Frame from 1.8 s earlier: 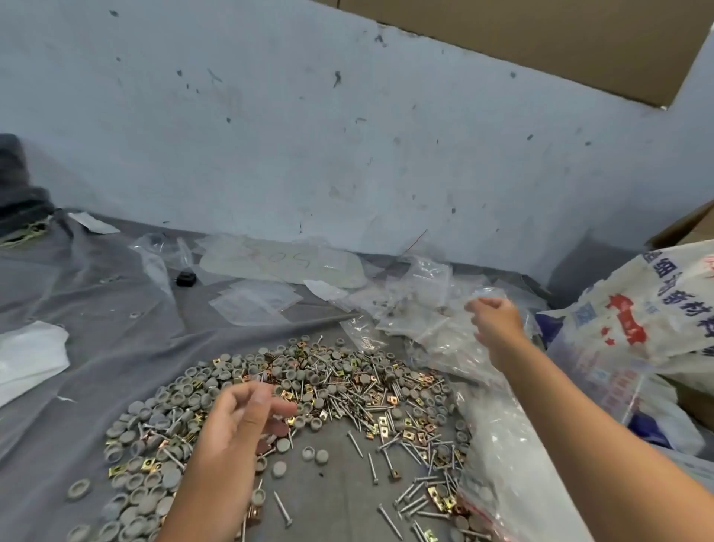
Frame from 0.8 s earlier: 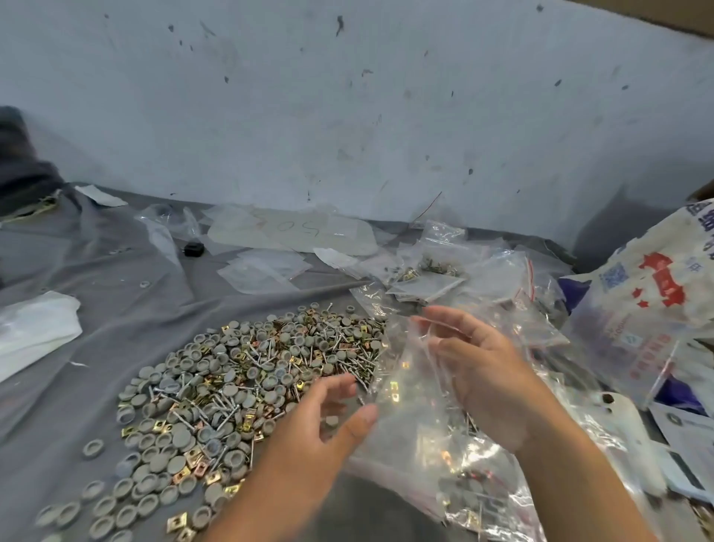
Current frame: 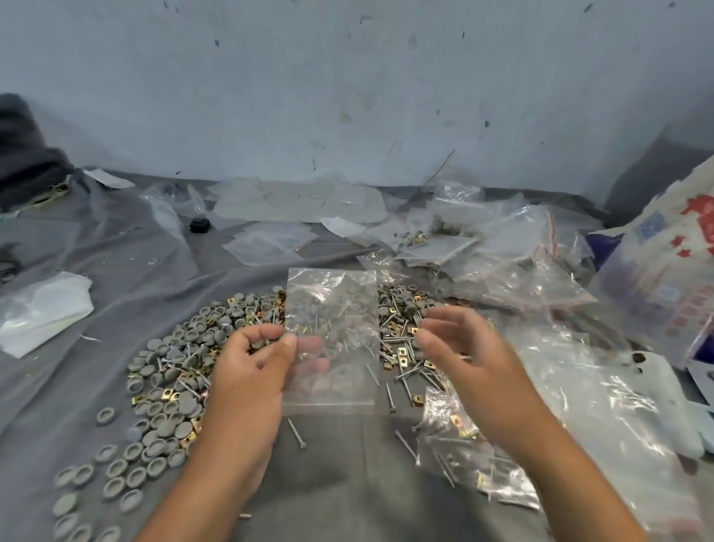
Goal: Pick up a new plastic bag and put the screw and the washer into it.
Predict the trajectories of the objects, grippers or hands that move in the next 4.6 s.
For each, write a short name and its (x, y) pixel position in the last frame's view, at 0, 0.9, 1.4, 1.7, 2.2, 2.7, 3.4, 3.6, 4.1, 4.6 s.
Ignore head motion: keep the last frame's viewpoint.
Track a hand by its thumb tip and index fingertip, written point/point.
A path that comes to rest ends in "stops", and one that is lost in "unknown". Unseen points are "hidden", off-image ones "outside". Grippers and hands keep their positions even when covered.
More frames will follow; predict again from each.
clear zip bag with red seal: (330, 341) (318, 376) (220, 331) (160, 319) (179, 322) (179, 321) (196, 344) (137, 325) (229, 352) (202, 340)
grey plastic cap washer: hidden hidden (250, 429) (265, 424) hidden hidden hidden hidden hidden hidden
grey plastic cap washer: hidden hidden hidden hidden hidden hidden (303, 388) (317, 384) (274, 344) hidden
grey plastic cap washer: hidden hidden hidden hidden hidden hidden (317, 391) (332, 386) hidden hidden
left hand: (286, 336)/(282, 332) (360, 395)/(363, 356) (193, 325)/(216, 321) (175, 311)/(178, 279) (219, 336)/(204, 286) (219, 326)/(211, 293) (276, 344)/(252, 297) (237, 317)/(198, 275) (293, 365)/(281, 309) (279, 338)/(249, 287)
right hand: (412, 338)/(424, 319) (354, 374)/(372, 322) (275, 399)/(288, 370) (258, 437)/(242, 408) (288, 447)/(292, 440) (246, 412)/(244, 400) (315, 334)/(314, 321) (314, 391)/(305, 367) (284, 341)/(279, 323) (308, 342)/(307, 331)

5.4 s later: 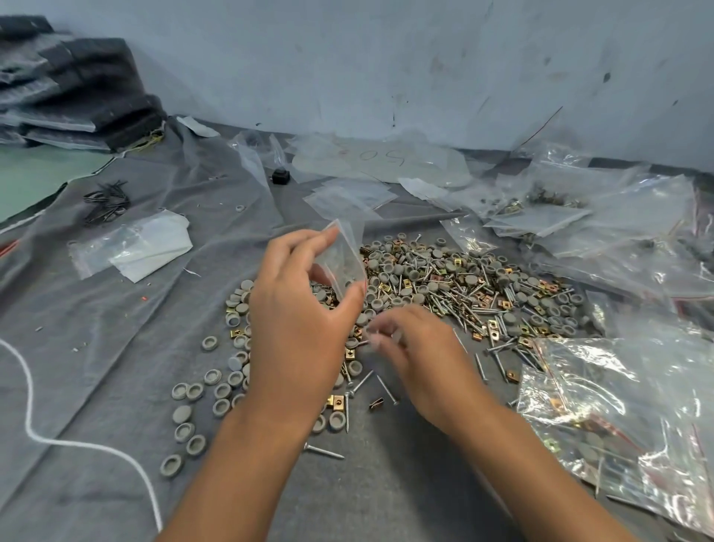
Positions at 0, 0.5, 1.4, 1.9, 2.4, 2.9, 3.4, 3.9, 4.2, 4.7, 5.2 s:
clear zip bag with red seal: (343, 257) (386, 296) (324, 245) (396, 300) (378, 261) (420, 299) (421, 311) (426, 326) (423, 307) stops
grey plastic cap washer: (374, 340) (387, 292) hidden hidden hidden hidden hidden hidden hidden hidden hidden
silver screw: (361, 383) (364, 386) (367, 391) (407, 296) hidden hidden hidden hidden hidden hidden hidden
silver screw: (386, 390) (386, 390) (404, 335) (415, 300) hidden hidden hidden hidden hidden hidden hidden
silver screw: (481, 368) (481, 368) (481, 368) (481, 368) (481, 368) (493, 363) (493, 319) (437, 320) hidden hidden hidden
left hand: (364, 281)/(337, 223) (402, 315)/(392, 257) (349, 262)/(312, 208) (414, 325)/(406, 257) (399, 284)/(368, 228) (429, 330)/(421, 268) (431, 340)/(429, 276) (440, 349)/(443, 287) (434, 339)/(426, 271) stops
right hand: (370, 333)/(368, 327) (402, 286)/(401, 265) (369, 376)/(367, 372) (422, 296)/(415, 288) (491, 323)/(496, 310) (488, 351)/(501, 358) (482, 301)/(469, 303) (435, 321)/(433, 303) (488, 336)/(483, 323) (514, 350)/(499, 341) (512, 328)/(506, 319)

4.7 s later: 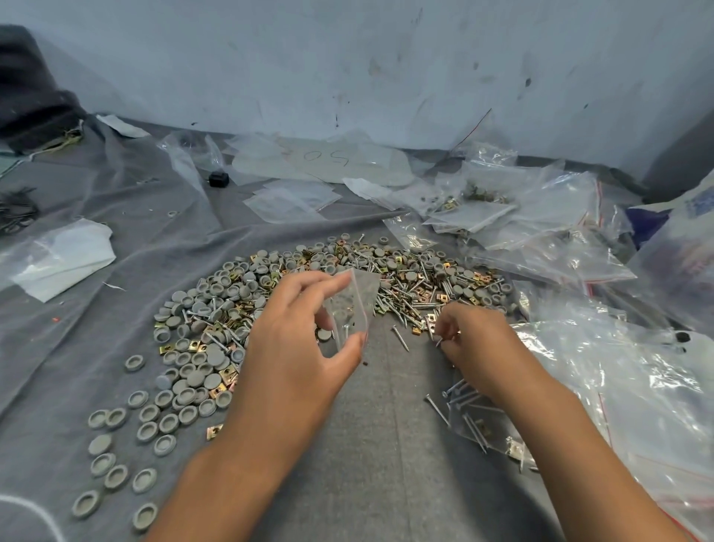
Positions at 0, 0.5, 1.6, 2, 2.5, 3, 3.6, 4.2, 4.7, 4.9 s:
clear zip bag with red seal: (350, 306) (352, 307) (354, 309) (371, 324) (369, 327) (310, 246) (345, 317) (367, 330) (373, 333) (374, 333)
silver screw: hidden (459, 353) (430, 345) (392, 328) (372, 332) hidden hidden hidden hidden hidden
square brass clip washer: hidden hidden hidden hidden hidden hidden (414, 329) (430, 313) (375, 326) (370, 347)
left hand: (362, 339)/(350, 273) (363, 339)/(351, 274) (364, 341)/(352, 274) (386, 359)/(379, 287) (386, 356)/(380, 290) (329, 276)/(301, 221) (357, 321)/(356, 274) (379, 337)/(379, 290) (394, 349)/(389, 292) (394, 352)/(391, 290)
right hand: (450, 341)/(436, 333) (447, 321)/(441, 312) (427, 341)/(434, 354) (394, 337)/(395, 331) (370, 338)/(387, 319) (434, 319)/(433, 313) (402, 329)/(402, 323) (426, 298)/(428, 302) (386, 327)/(379, 307) (386, 321)/(381, 313)

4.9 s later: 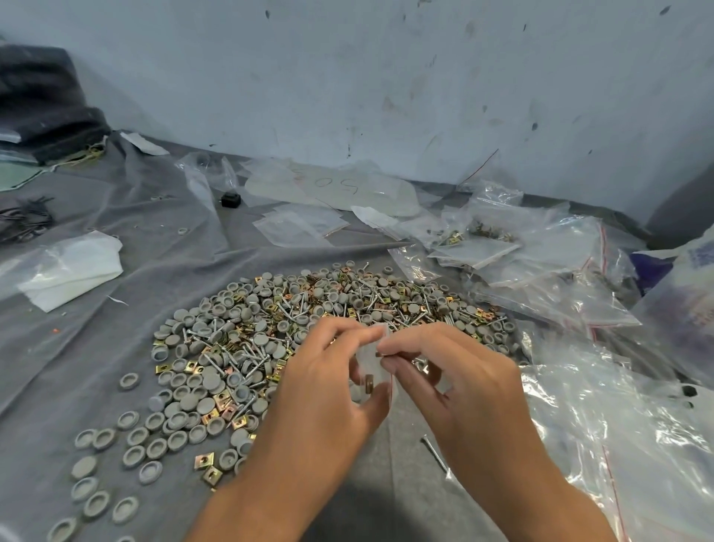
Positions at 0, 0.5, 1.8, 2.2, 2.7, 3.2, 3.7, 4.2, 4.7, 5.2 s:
clear zip bag with red seal: (374, 369) (368, 364) (367, 362) (367, 374) (374, 368) (369, 366) (369, 367) (370, 368) (372, 369) (373, 384)
square brass clip washer: hidden hidden (418, 348) (373, 354) hidden hidden hidden hidden hidden hidden
square brass clip washer: (429, 365) (429, 365) (429, 365) (429, 365) (429, 365) (413, 353) (417, 346) (421, 339) (426, 330) (377, 373)
left hand: (393, 389)/(394, 326) (386, 387)/(383, 326) (386, 383)/(384, 323) (387, 386)/(383, 328) (393, 391)/(391, 331) (384, 389)/(383, 329) (387, 390)/(384, 327) (386, 391)/(384, 326) (392, 391)/(390, 328) (388, 397)/(394, 347)
right hand: (387, 359)/(382, 350) (442, 348)/(440, 336) (417, 351)/(414, 345) (377, 360)/(375, 342) (403, 336)/(419, 334) (411, 343)/(409, 343) (426, 355)/(430, 351) (426, 356)/(429, 351) (429, 335)/(427, 332) (374, 369)/(370, 365)

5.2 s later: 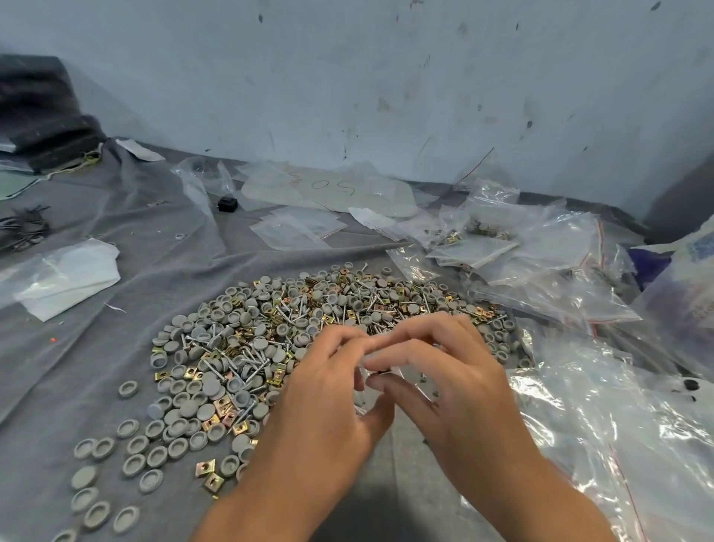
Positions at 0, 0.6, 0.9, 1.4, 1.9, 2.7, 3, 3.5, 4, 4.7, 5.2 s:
clear zip bag with red seal: (374, 386) (375, 387) (370, 391) (372, 395) (373, 397) (380, 394) (389, 379) (385, 388) (385, 389) (387, 390) (375, 394)
left hand: (390, 398)/(394, 348) (370, 363)/(389, 330) (374, 359)/(357, 314) (392, 362)/(367, 319) (397, 371)/(372, 315) (391, 364)/(361, 322) (375, 368)/(352, 320) (390, 360)/(341, 326) (384, 376)/(352, 330) (383, 357)/(362, 321) (363, 356)/(349, 321)
right hand: (374, 370)/(370, 367) (422, 331)/(418, 326) (421, 333)/(439, 315) (406, 345)/(421, 308) (398, 354)/(411, 313) (407, 351)/(419, 311) (422, 346)/(432, 313) (404, 354)/(426, 309) (391, 360)/(419, 308) (437, 334)/(438, 301) (424, 339)/(419, 307)

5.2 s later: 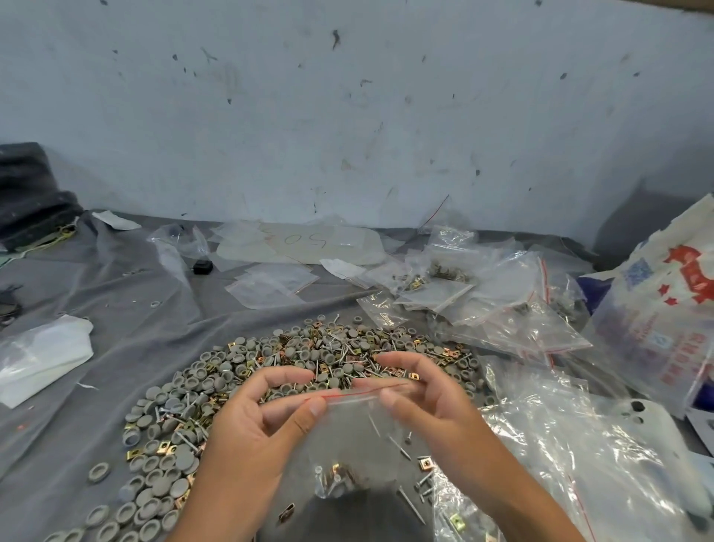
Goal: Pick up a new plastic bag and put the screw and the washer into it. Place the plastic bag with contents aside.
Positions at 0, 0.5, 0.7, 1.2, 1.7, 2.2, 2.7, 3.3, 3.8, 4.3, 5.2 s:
clear zip bag with red seal: (346, 449) (413, 283) (449, 278) (456, 290) stops
clear zip bag with red seal: (485, 492) (485, 492) (485, 492) (485, 492) (485, 492) (508, 540) (346, 411) (366, 424) (372, 433) (342, 419) (360, 460)
left hand: (324, 417)/(312, 382) (267, 373)/(269, 361) (283, 380)/(285, 361) (298, 386)/(297, 370) (300, 384)/(297, 368) (291, 378)/(289, 364) (348, 421)/(325, 396) (358, 434)/(362, 426) (346, 425)/(343, 412) (307, 410)/(331, 403) (343, 449)/(358, 449)
right hand: (376, 396)/(372, 365) (433, 233)/(438, 233) (498, 275)/(501, 278) (526, 466)/(537, 442) (569, 484)/(559, 459) (557, 518)/(570, 491) (349, 371)/(359, 392) (350, 427)/(367, 411) (380, 432)/(390, 418) (437, 527)/(447, 505) (457, 525)/(469, 526)

